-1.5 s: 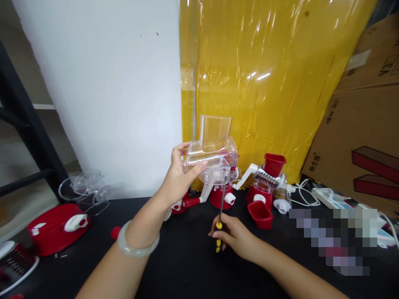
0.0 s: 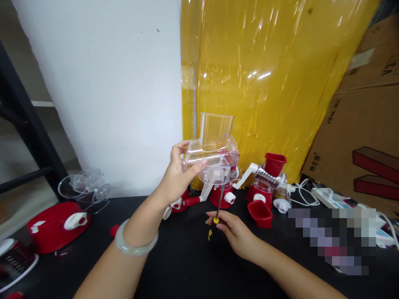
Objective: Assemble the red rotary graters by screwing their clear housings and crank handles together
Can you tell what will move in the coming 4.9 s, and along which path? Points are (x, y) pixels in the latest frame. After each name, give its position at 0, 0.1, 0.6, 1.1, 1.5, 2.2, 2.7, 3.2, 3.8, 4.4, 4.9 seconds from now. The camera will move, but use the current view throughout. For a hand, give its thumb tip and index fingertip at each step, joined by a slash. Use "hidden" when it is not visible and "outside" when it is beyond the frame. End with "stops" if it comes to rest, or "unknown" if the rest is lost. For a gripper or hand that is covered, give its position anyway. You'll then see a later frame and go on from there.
clear plastic grater housing: (214, 151) (214, 151) (205, 144) (196, 147) (195, 146) (196, 144) (201, 146) (209, 150) (211, 152) stops
left hand: (205, 161)/(190, 144) (205, 160)/(191, 145) (200, 153)/(184, 143) (188, 145)/(185, 149) (188, 146)/(184, 151) (189, 146)/(181, 146) (193, 151)/(185, 144) (202, 159)/(189, 144) (203, 161)/(191, 145) stops
right hand: (216, 223)/(206, 217) (216, 223)/(207, 219) (213, 223)/(212, 222) (219, 219)/(211, 213) (219, 220)/(211, 214) (222, 218)/(211, 212) (217, 221)/(210, 218) (211, 227)/(213, 226) (214, 233)/(210, 212) (212, 229)/(211, 208) (209, 240)/(213, 205)

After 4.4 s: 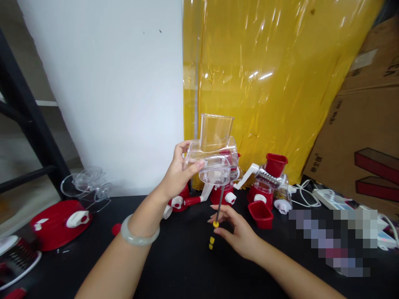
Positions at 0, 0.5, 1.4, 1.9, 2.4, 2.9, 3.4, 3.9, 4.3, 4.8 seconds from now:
right hand: (213, 229)/(211, 208) (210, 239)/(214, 205) (215, 246)/(210, 207) (216, 246)/(208, 211) (212, 242)/(208, 211) (210, 248)/(210, 211) (208, 252)/(211, 200) (213, 249)/(209, 205) (211, 250)/(210, 205) (216, 242)/(209, 207)

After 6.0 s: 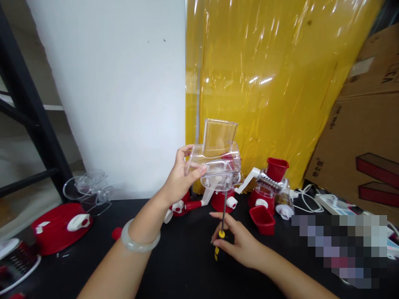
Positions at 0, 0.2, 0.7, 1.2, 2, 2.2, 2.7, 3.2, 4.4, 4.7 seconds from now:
clear plastic grater housing: (217, 157) (214, 153) (172, 129) (203, 148) (201, 162) (189, 162) (171, 151) (177, 154) (181, 157) (181, 157)
yellow and black screwdriver: (222, 228) (221, 228) (228, 216) (264, 190) (217, 183) (227, 187) (203, 226) stops
left hand: (206, 166)/(195, 149) (203, 164)/(192, 147) (180, 152)/(153, 137) (195, 156)/(182, 143) (195, 176)/(177, 158) (184, 170)/(169, 158) (160, 159)/(151, 155) (166, 164)/(157, 157) (169, 168)/(159, 158) (171, 169)/(158, 157)
right hand: (214, 243)/(210, 216) (212, 245)/(208, 222) (222, 222)/(217, 223) (247, 191)/(248, 191) (207, 188)/(213, 171) (214, 189)/(218, 177) (197, 232)/(197, 242) (197, 231)/(196, 241) stops

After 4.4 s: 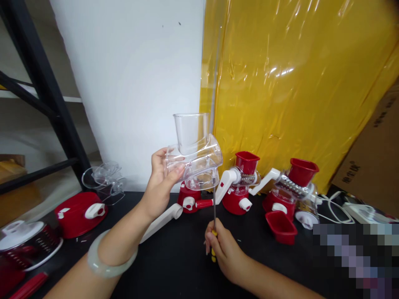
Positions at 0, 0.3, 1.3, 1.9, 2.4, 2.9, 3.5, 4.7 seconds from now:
yellow and black screwdriver: (214, 227) (215, 225) (209, 224) stops
left hand: (182, 164)/(171, 152) (185, 165)/(170, 151) (185, 171)/(166, 149) (183, 169)/(166, 149) (185, 170)/(166, 148) (184, 171)/(166, 148) (181, 160)/(165, 148) (183, 177)/(167, 148)
right hand: (208, 231)/(206, 239) (208, 229)/(208, 239) (203, 250)/(204, 233) (205, 246)/(201, 237) (203, 247)/(201, 228) (199, 248)/(199, 224) (203, 238)/(199, 229) (204, 238)/(200, 223)

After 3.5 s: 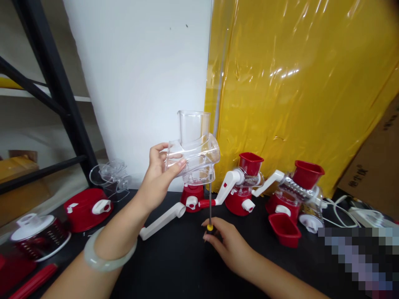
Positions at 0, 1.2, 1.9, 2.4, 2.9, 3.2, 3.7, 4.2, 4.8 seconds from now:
clear plastic grater housing: (195, 150) (200, 154) stops
left hand: (186, 159)/(171, 148) (188, 175)/(173, 147) stops
right hand: (205, 236)/(201, 228) (207, 237)/(203, 222) (207, 236)/(203, 217) (206, 240)/(207, 213) (208, 241)/(206, 211) (204, 240)/(208, 210) (208, 241)/(207, 210) (210, 243)/(205, 211) (211, 250)/(202, 213)

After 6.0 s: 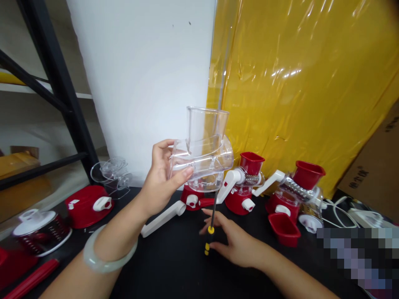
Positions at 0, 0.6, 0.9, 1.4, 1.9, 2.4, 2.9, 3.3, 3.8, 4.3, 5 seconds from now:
clear plastic grater housing: (204, 152) (204, 152) (204, 152) (150, 117) (210, 162) (198, 154) (200, 159) (184, 147) (168, 141) (181, 150) (183, 151)
yellow and black screwdriver: (212, 224) (211, 224) (211, 224) (215, 221) (256, 186) (256, 183) (246, 173) (226, 174) (208, 216) stops
left hand: (192, 170)/(176, 145) (193, 171)/(176, 145) (192, 170)/(175, 145) (147, 141)/(137, 129) (199, 166)/(188, 150) (190, 161)/(183, 150) (192, 167)/(180, 152) (178, 158)/(167, 147) (158, 150)/(154, 145) (170, 158)/(165, 151) (171, 162)/(167, 150)
right hand: (210, 250)/(202, 211) (204, 256)/(203, 213) (208, 246)/(201, 215) (210, 235)/(202, 225) (243, 191)/(240, 182) (241, 189)/(239, 175) (229, 177)/(234, 164) (213, 180)/(217, 168) (201, 224)/(201, 227) (199, 224)/(200, 228) (198, 225)/(198, 231)

